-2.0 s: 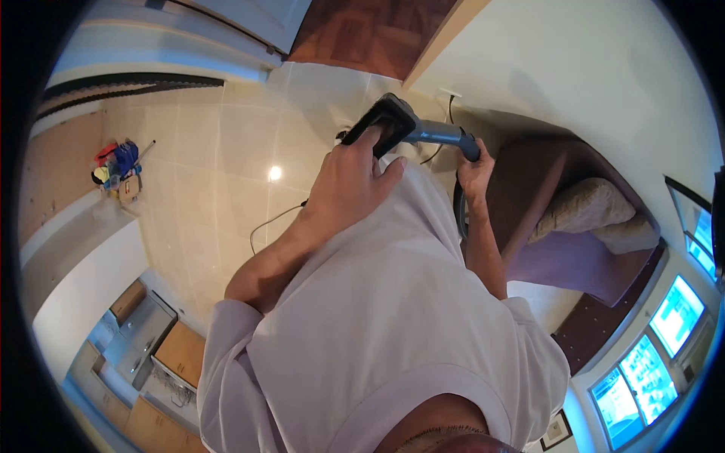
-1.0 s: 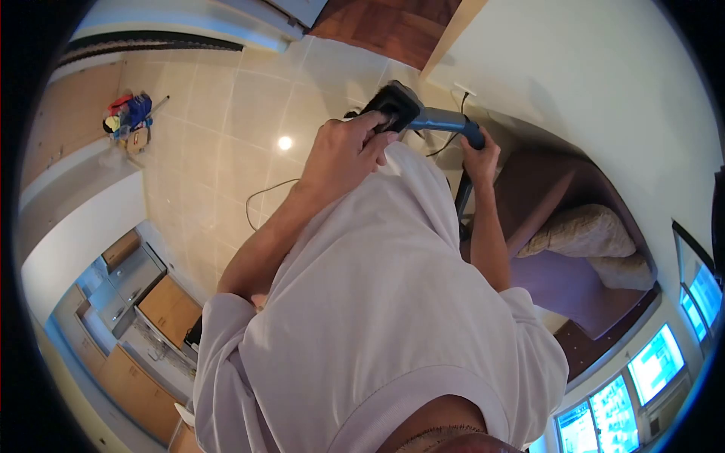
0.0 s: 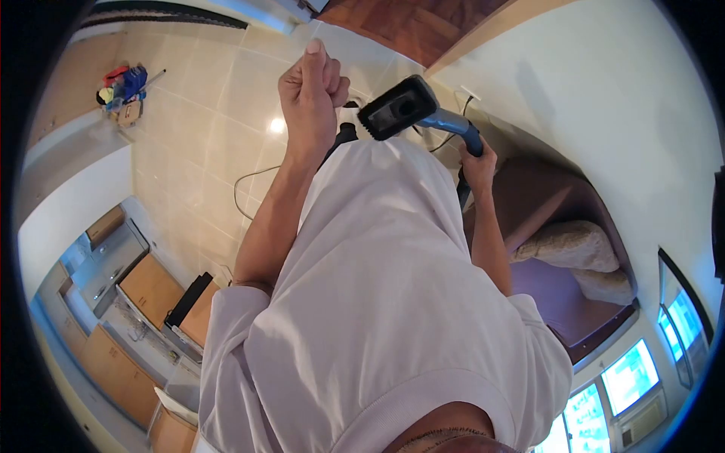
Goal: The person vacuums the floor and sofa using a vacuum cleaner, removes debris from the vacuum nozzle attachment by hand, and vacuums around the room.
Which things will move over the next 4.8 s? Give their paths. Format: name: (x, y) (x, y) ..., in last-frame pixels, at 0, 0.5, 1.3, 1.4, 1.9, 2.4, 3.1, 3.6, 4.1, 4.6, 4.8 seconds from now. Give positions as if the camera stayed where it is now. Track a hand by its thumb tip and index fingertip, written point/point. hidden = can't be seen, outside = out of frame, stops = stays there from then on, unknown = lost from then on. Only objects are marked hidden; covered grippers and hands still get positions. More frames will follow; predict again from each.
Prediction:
black vacuum hose with grey brush nozzle: (444, 120) (467, 132) (482, 139) (479, 137) (464, 132) (451, 124) (421, 98) (438, 183) (423, 282) (468, 329) (464, 359)
small crumpled white paper scrap: (345, 94) (300, 88) (275, 83) (300, 85) (373, 109) hidden hidden hidden hidden hidden hidden
left hand: (314, 44)/(334, 68) (281, 53)/(304, 67) (245, 77)/(264, 98) (266, 75)/(284, 96) (382, 103)/(374, 104) (399, 128)/(398, 93) (351, 50)/(348, 43) (484, 110)/(471, 115) (447, 320)/(440, 291) (531, 371)/(523, 362) (525, 363)/(522, 348)
right hand: (462, 142)/(465, 139) (469, 144)/(470, 143) (469, 144)/(469, 143) (466, 139)/(466, 140) (457, 139)/(458, 140) (453, 137)/(454, 137) (454, 154)/(453, 155) (411, 230)/(411, 231) (400, 322)/(398, 303) (453, 322)/(459, 335) (454, 351)/(451, 355)

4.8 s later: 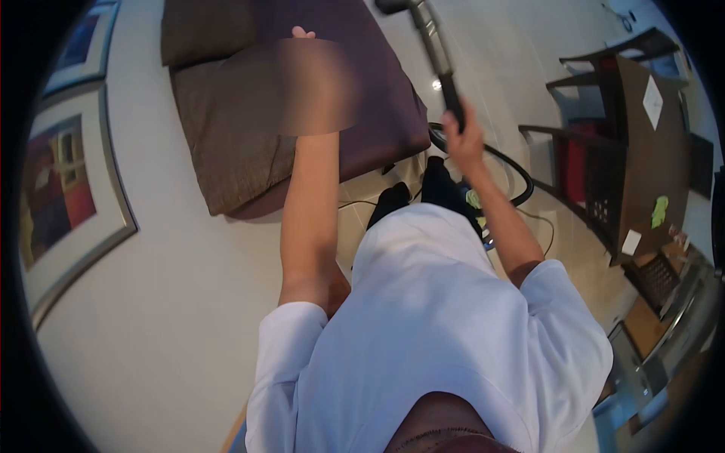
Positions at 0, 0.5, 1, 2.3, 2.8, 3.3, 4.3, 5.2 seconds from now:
black vacuum hose with grey brush nozzle: (442, 68) (470, 5) (429, 34) (436, 29) (411, 19) outside (453, 97) (450, 134)
left hand: (303, 30)/(318, 36) (405, 52)/(404, 48) (370, 15)/(361, 5) unknown
right hand: (444, 113)/(460, 92) (479, 12)/(483, 12) (413, 13)/(411, 17) outside (425, 19)/(420, 16) outside (471, 107)/(467, 102) (470, 155)/(466, 143)

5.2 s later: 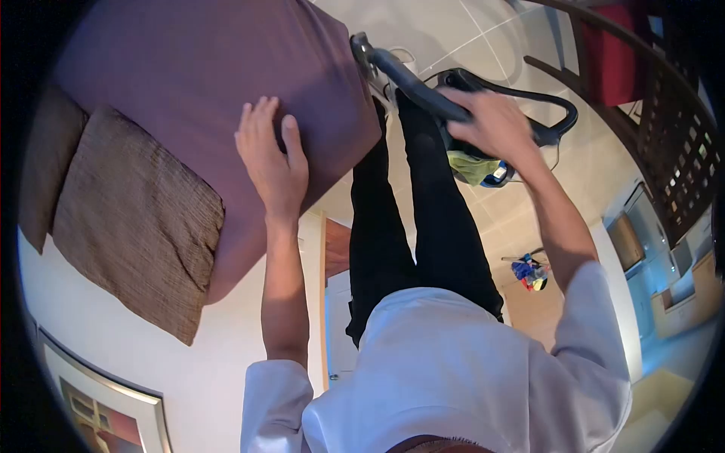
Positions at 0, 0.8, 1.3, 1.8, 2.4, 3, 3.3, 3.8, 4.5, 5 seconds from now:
black vacuum hose with grey brush nozzle: (406, 82) (376, 290) (331, 275) (332, 230) (283, 185) (342, 215) (318, 198) (334, 215) (305, 191) (369, 248)
left hand: (292, 117)/(280, 99) (305, 275)/(316, 253) (361, 269)/(363, 263) (381, 264)/(373, 261) (371, 265)/(365, 262) (370, 265)/(365, 261) (372, 264)/(366, 260) (374, 264)/(368, 260) (387, 262)/(380, 259) (383, 258)/(385, 254)
right hand: (460, 121)/(445, 91) (429, 315)/(403, 288) (351, 281)/(344, 266) (348, 236)/(344, 223) (289, 190)/(287, 180) (356, 220)/(351, 212) (332, 200)/(327, 195) (349, 220)/(347, 215) (320, 200)/(323, 189) (386, 253)/(384, 246)

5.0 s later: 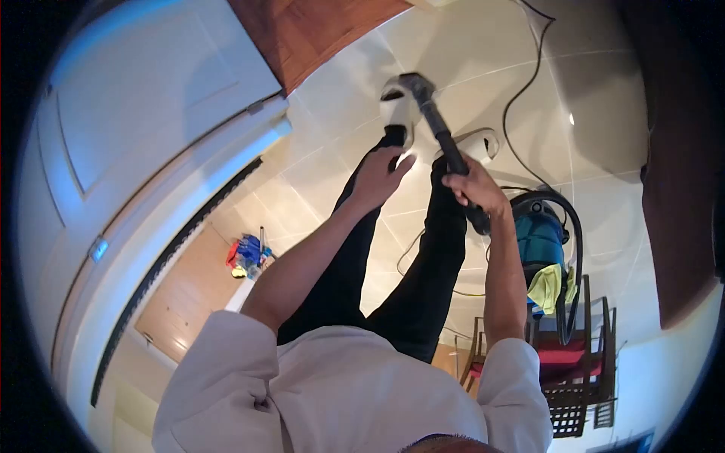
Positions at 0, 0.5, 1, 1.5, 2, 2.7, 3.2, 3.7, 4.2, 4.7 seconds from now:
black vacuum hose with grey brush nozzle: (438, 127) (365, 148) (318, 139) (297, 164) (315, 220) (265, 269) (265, 186) (277, 165) (277, 171) (271, 183)
left hand: (409, 154)/(401, 150) (353, 128)/(364, 136) (319, 182)/(322, 186) (332, 245)/(329, 239) (327, 262)/(334, 260) (307, 292)/(307, 290) (312, 277)/(313, 274) (322, 270)/(323, 268) (296, 267)/(297, 264) (295, 263)/(297, 259)
right hand: (445, 176)/(447, 164) (395, 195)/(413, 185) (336, 170)/(350, 161) (318, 189)/(322, 170) (326, 242)/(329, 226) (275, 277)/(273, 270) (275, 195)/(279, 192) (286, 177)/(289, 169) (288, 181)/(286, 174) (283, 196)/(280, 190)

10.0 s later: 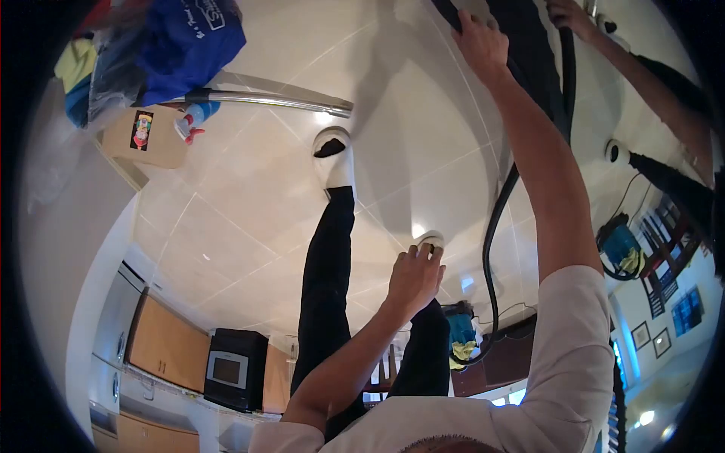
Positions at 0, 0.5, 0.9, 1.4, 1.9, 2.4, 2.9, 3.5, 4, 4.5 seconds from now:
black vacuum hose with grey brush nozzle: (446, 11) (452, 43) (488, 109) (517, 213) (483, 244) (472, 238) stops
left hand: (441, 266)/(436, 248) (441, 271)/(437, 253) (437, 278)/(435, 262) (433, 286)/(432, 273) (405, 299)/(404, 290) (432, 377)/(435, 369) (414, 374)/(420, 368) (465, 372)/(470, 363) (487, 360)/(485, 353) (475, 368)/(480, 359)
right hand: (450, 24)/(463, 14) (459, 76)/(473, 67) (484, 150)/(498, 148) (496, 233)/(504, 236) (479, 267)/(483, 266) (460, 373)/(459, 373) (459, 366)/(458, 364) (458, 359)/(451, 356) (449, 381)/(442, 377) (389, 414)/(392, 408)

